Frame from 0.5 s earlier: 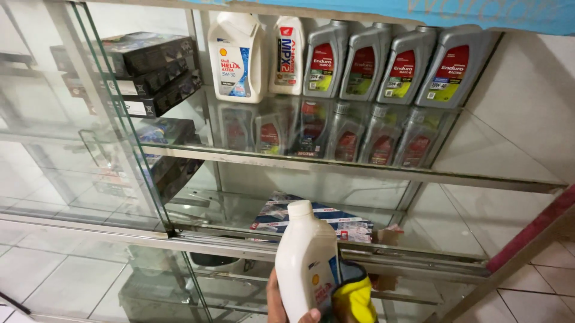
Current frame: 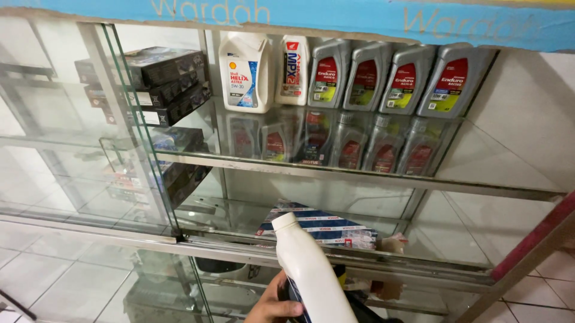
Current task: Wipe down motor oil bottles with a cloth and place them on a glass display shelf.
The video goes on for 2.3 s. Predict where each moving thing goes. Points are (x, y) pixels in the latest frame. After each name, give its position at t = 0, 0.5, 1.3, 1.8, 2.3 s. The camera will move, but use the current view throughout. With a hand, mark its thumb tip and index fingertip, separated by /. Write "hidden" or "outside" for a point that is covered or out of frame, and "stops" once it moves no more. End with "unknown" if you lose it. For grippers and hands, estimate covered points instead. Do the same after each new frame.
white Shell motor oil bottle: (310, 274) (302, 269) (297, 265) (302, 268) (299, 271)
yellow and gray cloth: hidden (388, 276) (330, 283) (334, 282) (323, 275)
left hand: (300, 304)/(309, 266) (300, 277)/(292, 251) (308, 287)/(289, 248) (318, 291)/(295, 252) (303, 285)/(301, 272)

